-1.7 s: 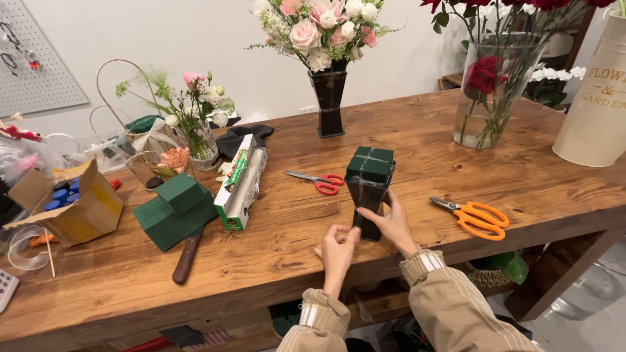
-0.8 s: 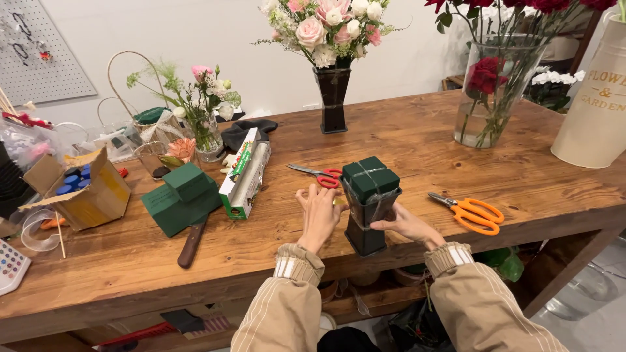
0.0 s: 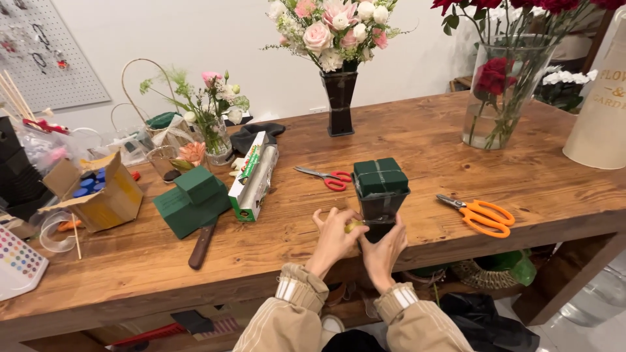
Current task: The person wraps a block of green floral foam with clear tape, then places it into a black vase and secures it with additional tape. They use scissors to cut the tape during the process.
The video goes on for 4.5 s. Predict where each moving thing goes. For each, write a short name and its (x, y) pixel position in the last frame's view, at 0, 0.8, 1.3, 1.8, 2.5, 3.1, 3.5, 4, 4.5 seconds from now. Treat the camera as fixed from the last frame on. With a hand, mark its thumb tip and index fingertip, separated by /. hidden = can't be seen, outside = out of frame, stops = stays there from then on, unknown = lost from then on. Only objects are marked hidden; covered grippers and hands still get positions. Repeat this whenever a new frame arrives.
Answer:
yellowish roll of clear tape: (353, 227) hidden hidden (331, 196) hidden hidden hidden hidden (365, 205)
left hand: (369, 230)/(363, 222) (330, 198)/(325, 193) (351, 193)/(349, 186) (345, 194)/(344, 192) (313, 194)/(308, 190) (346, 182)/(339, 176) (353, 188)/(354, 184) (366, 197)/(362, 199) (384, 213)/(374, 193)
right hand: (359, 233)/(398, 213) (377, 248)/(383, 202) (381, 242)/(377, 208) (352, 225)/(404, 197) (360, 213)/(385, 174) (377, 220)/(382, 192) (389, 215)/(388, 193) (355, 224)/(406, 196) (374, 207)/(418, 180)

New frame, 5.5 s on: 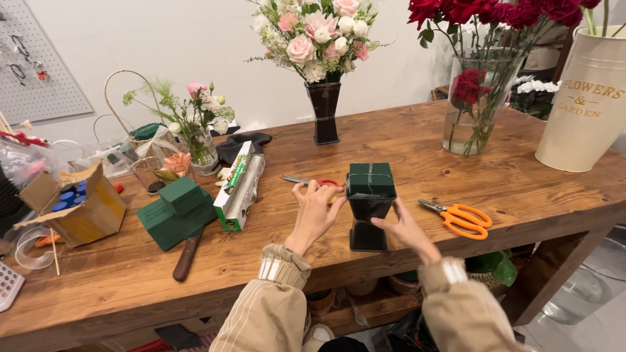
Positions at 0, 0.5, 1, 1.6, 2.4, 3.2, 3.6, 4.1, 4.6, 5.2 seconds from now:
yellowish roll of clear tape: hidden hidden (330, 209) (341, 189) (348, 205) (334, 220) (323, 196) (334, 198) (329, 200) (342, 215)
left hand: (345, 199)/(342, 192) (355, 204)/(352, 202) (346, 206)/(342, 204) (353, 190)/(347, 181) (366, 204)/(352, 184) (349, 219)/(343, 209) (336, 196)/(326, 189) (349, 199)/(342, 177) (346, 204)/(337, 184) (362, 210)/(337, 195)
right hand: (370, 228)/(384, 190) (348, 219)/(391, 194) (371, 215)/(402, 175) (379, 223)/(389, 186) (398, 189)/(383, 185) (375, 215)/(393, 170) (371, 216)/(379, 178) (373, 218)/(386, 183) (390, 201)/(384, 193) (355, 213)/(394, 170)

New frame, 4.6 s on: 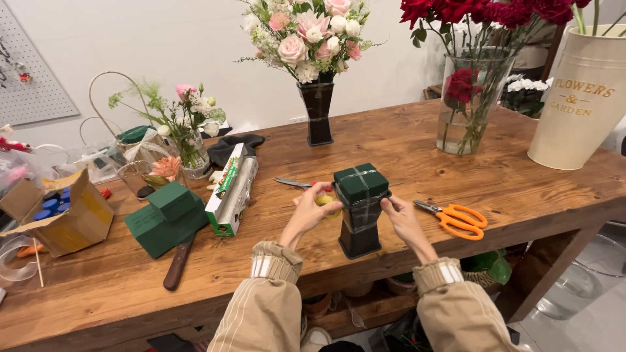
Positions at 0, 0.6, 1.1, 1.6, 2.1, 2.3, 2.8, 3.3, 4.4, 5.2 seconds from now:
black vase with green floral foam: (360, 209) (359, 207) (360, 205) (358, 205) (358, 205) (360, 205) (359, 200) (359, 195) stops
yellowish roll of clear tape: (326, 202) (339, 218) (329, 209) (320, 201) (324, 205) (331, 212) (349, 212) (348, 217) (340, 210) (341, 213)
orange-handled scissors: (453, 218) (453, 218) (453, 218) (453, 218) (453, 218) (453, 218) (453, 218) (453, 218) (416, 264) (401, 236)
left hand: (343, 206)/(334, 186) (359, 213)/(334, 197) (324, 208)/(316, 207) (333, 201)/(326, 198) (341, 206)/(332, 200) (349, 211)/(339, 205) (365, 210)/(356, 207) (360, 215)/(352, 209) (351, 206)/(345, 204) (350, 210)/(346, 205)
right hand: (387, 202)/(381, 194) (352, 216)/(391, 172) (355, 216)/(371, 170) (349, 205)/(379, 167) (351, 208)/(376, 160) (363, 204)/(370, 171) (387, 186)/(386, 168) (351, 216)/(371, 174) (394, 260)/(402, 263) (385, 219)/(383, 234)

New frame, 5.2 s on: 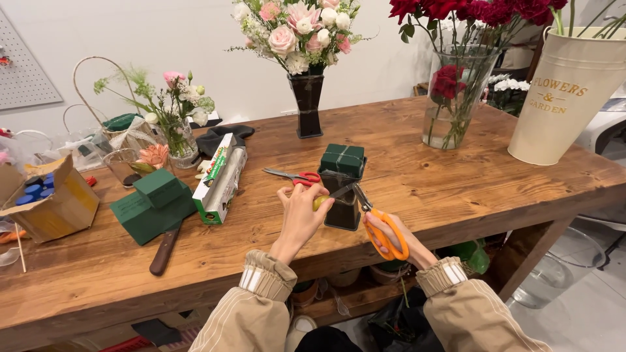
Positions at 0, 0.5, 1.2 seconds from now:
yellowish roll of clear tape: (321, 203) (308, 206) (249, 218)
orange-handled scissors: (379, 227) (380, 230) (416, 213)
left hand: (331, 202)/(327, 196) (319, 206)/(317, 200) (367, 179)/(311, 153)
right hand: (365, 210)/(363, 225) (362, 216)/(366, 228) (410, 213)/(422, 204)

